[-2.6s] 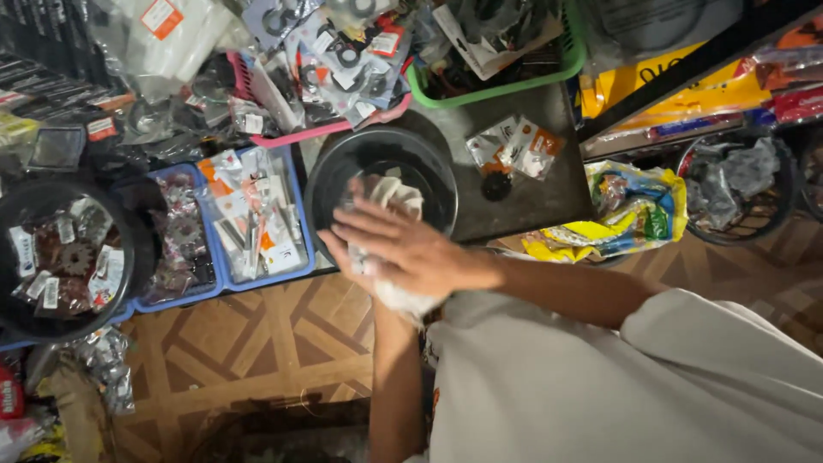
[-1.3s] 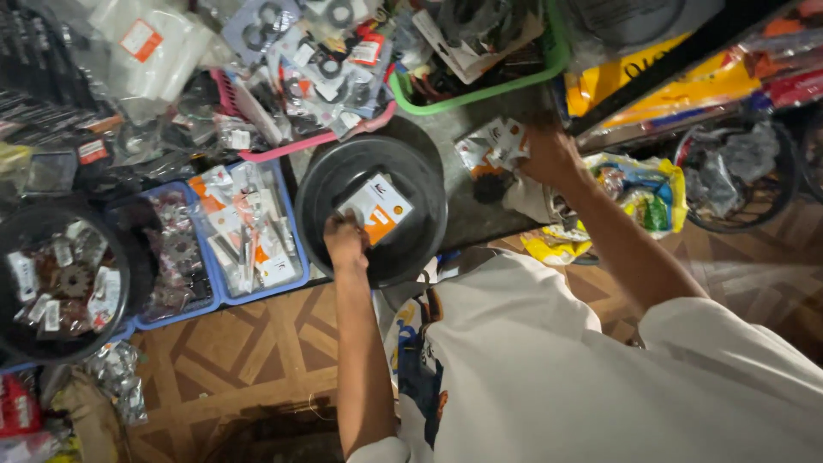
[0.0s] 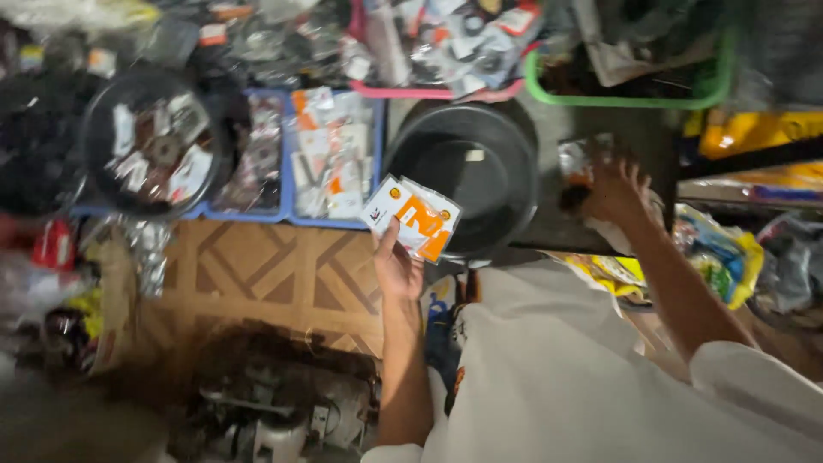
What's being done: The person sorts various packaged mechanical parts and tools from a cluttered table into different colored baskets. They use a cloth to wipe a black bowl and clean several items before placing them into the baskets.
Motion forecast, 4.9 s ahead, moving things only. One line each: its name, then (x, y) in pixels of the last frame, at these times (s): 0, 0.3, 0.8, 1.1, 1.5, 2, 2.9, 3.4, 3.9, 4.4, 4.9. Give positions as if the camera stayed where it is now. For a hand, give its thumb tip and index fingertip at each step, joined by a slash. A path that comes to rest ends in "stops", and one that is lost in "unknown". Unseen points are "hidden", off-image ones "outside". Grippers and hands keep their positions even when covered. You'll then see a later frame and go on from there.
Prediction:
off-white wiping cloth: (620, 229) (600, 221) stops
stack of white and orange packets: (413, 217) (377, 228) (367, 268) (460, 255) (393, 266) (268, 311) (255, 271) (239, 260) (233, 234) (219, 221) (203, 231)
white and orange parts packet: (581, 161) (582, 159) (617, 163) (516, 158) (369, 194) (215, 279) (185, 153) (101, 158) stops
clear packet with red-bordered label: hidden hidden hidden hidden hidden (267, 271) (255, 231) (228, 217) (203, 110) (217, 115) (217, 115)
small black sprocket: (574, 198) (601, 188) (659, 165) (569, 162) (414, 183) (223, 141) hidden hidden hidden hidden hidden
left hand: (392, 215)/(388, 208) (361, 239)/(364, 223) (336, 236)/(354, 245) (459, 204)/(466, 190) (372, 217)/(381, 214) (231, 304)/(253, 291) (227, 252)/(220, 240) (210, 248)/(195, 239) (213, 237)/(216, 226) (215, 222)/(205, 224) (185, 235)/(191, 242)
right hand: (582, 202)/(599, 150) (597, 180)/(618, 157) (625, 176)/(638, 167) (525, 185)/(544, 162) (391, 199)/(399, 167) (215, 140)/(205, 129) (188, 135)/(191, 131) (200, 219)/(202, 213) (201, 110)/(187, 80) (212, 201)/(216, 198) (189, 166)/(189, 149)

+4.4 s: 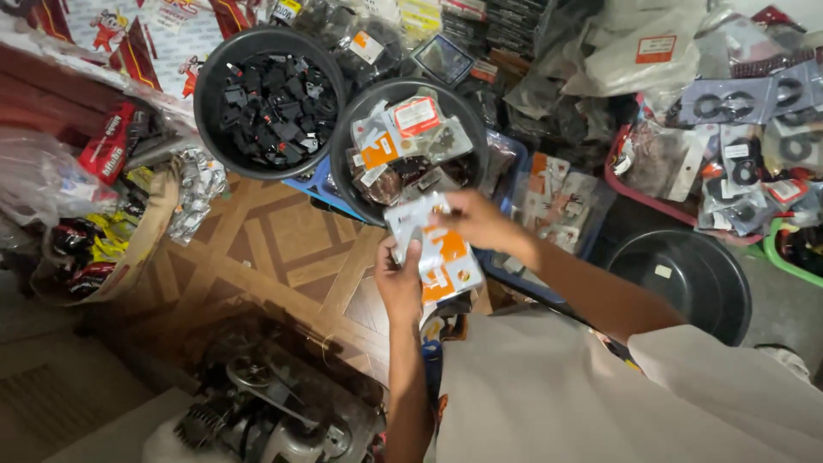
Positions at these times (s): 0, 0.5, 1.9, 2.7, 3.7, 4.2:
black bowl with small sticker: (679, 286) (679, 286) (684, 315) (635, 194) outside outside
stack of white and orange packets: (435, 247) (404, 245) (431, 169) stops
left hand: (424, 243)/(409, 238) (377, 238)/(377, 246) (402, 168)/(384, 134) (540, 244)/(546, 238) (295, 58)/(318, 61) outside
right hand: (433, 221)/(431, 217) (393, 161)/(398, 143) (726, 319)/(784, 328) (736, 281)/(746, 258) outside outside

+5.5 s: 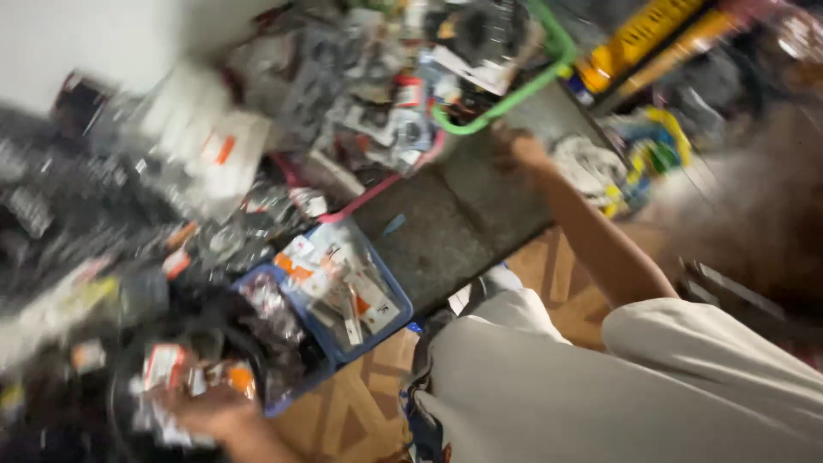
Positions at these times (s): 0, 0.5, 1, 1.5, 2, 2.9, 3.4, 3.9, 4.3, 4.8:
green plastic basket of parts: (495, 51) (504, 42) (533, 76) (540, 81) (562, 110) (561, 195) (539, 228) (543, 172) (531, 87) (499, 53)
left hand: (157, 393)/(174, 378) (416, 358)/(411, 357) (465, 247)/(461, 246) (506, 161)/(479, 170) (518, 218)/(512, 213) (495, 302)/(494, 271) (489, 328)/(480, 304) (505, 262)/(499, 243) (487, 168)/(471, 165) (368, 130)/(349, 116)
right hand: (503, 126)/(500, 144) (511, 105)/(509, 110) (541, 166)/(546, 162) (551, 186)/(556, 186) (573, 216)/(579, 220) (564, 324)/(566, 328) (540, 339)/(544, 339) (558, 269)/(561, 263) (550, 174)/(552, 171) (511, 117)/(506, 120)

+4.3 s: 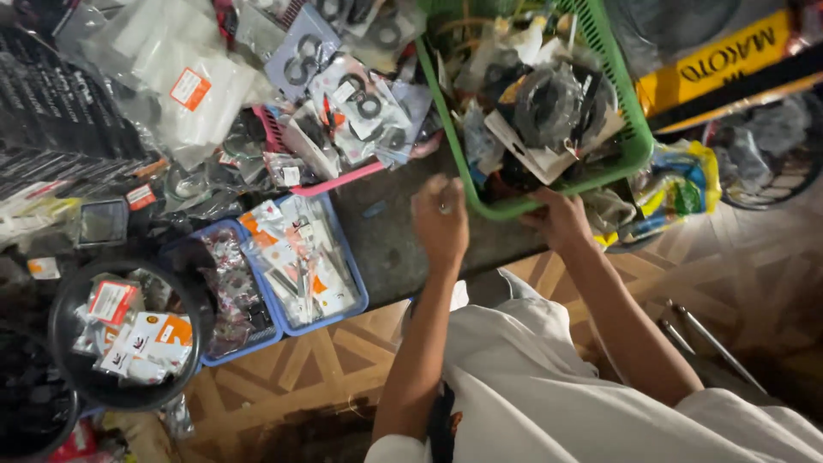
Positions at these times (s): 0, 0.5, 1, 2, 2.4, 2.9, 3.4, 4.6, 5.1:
green plastic basket of parts: (534, 93) (505, 45) stops
bunch of ring seal packets: (358, 103) (323, 93) (278, 89) (243, 93) (308, 100) (328, 109) (281, 57) (256, 132) (256, 132)
left hand: (457, 186)/(442, 176) (332, 112)/(311, 91) (283, 117)/(252, 108) (263, 122)/(215, 114) (366, 148)/(285, 99) (408, 112)/(300, 113) (348, 114)/(280, 58) (116, 295)/(91, 301) (294, 264)/(282, 251)
right hand: (531, 194)/(534, 192) (506, 121)/(500, 121) (406, 99)/(359, 26) unknown

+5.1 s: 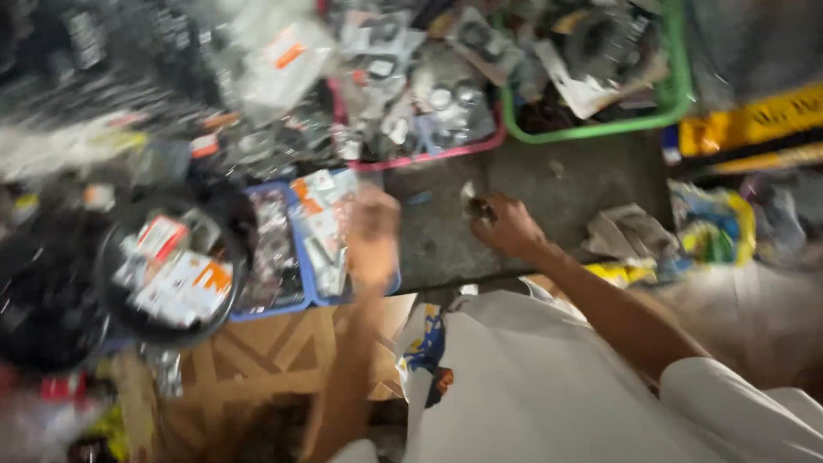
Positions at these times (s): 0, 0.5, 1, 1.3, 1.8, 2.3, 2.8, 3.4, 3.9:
off-white wiping cloth: (630, 234) (639, 237) (452, 236) (462, 222) (502, 270) (557, 253) (576, 244) (596, 222) (553, 218)
clear packet of ring seals with red label: (476, 206) (458, 238) (436, 243) (433, 270) (491, 275) (555, 280) (573, 265) (573, 249) (532, 224)
left hand: (368, 206)/(356, 195) (422, 237)/(469, 205) (424, 241)/(442, 229) (429, 283)/(434, 264) (488, 266)/(483, 276) (533, 262)/(534, 259) (552, 248)/(556, 250) (552, 229)/(562, 239) (541, 215)/(520, 213)
right hand: (472, 223)/(473, 201) (607, 252)/(639, 234) (435, 266)/(454, 235) (468, 214)/(459, 208) (512, 295)/(501, 264) (549, 268)/(568, 261) (569, 262)/(566, 243) (583, 244)/(583, 239) (543, 224)/(541, 221)

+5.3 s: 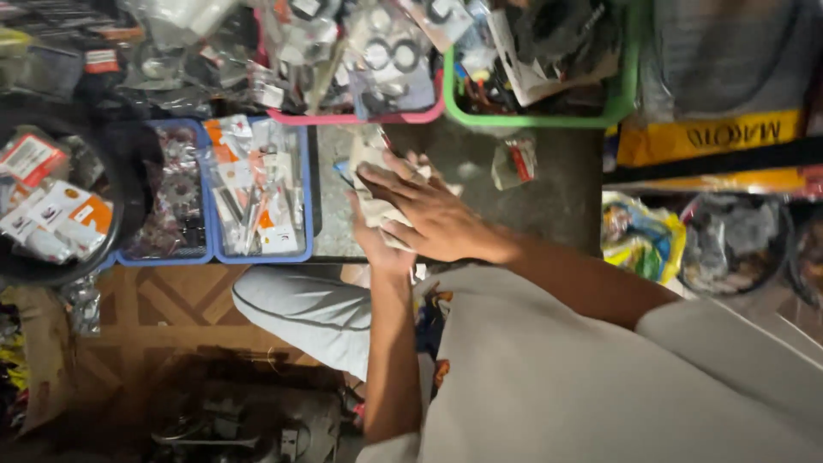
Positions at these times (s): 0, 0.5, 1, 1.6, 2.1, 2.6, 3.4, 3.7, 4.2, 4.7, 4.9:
off-white wiping cloth: (383, 193) (397, 169) (380, 242) (462, 234) (550, 210) (566, 197) (399, 225) (422, 228) (409, 258) (405, 200) (419, 239)
red and black parts packet: hidden (383, 248) (392, 237) (399, 228) (562, 167) stops
maroon packet with round white logo: hidden hidden hidden hidden hidden hidden (371, 193) (386, 223) (380, 209) (374, 196) (358, 188)
left hand: (369, 202)/(386, 184) (359, 218)/(385, 205) (348, 236)/(357, 210) (360, 215)/(367, 192) (430, 163)/(434, 153) (356, 103)/(357, 103) (316, 202)/(343, 165) (376, 210)/(418, 192) (360, 194)/(385, 174) (363, 211)/(395, 179) (334, 189)/(358, 165)
right hand: (395, 214)/(376, 174) (364, 182)/(369, 130) (370, 243)/(351, 208) (471, 247)/(456, 214) (549, 184)/(549, 186) (567, 180)/(575, 171) (379, 229)/(361, 191) (409, 209)/(390, 179) (394, 236)/(382, 181) (400, 216)/(384, 171) (429, 244)/(416, 217)

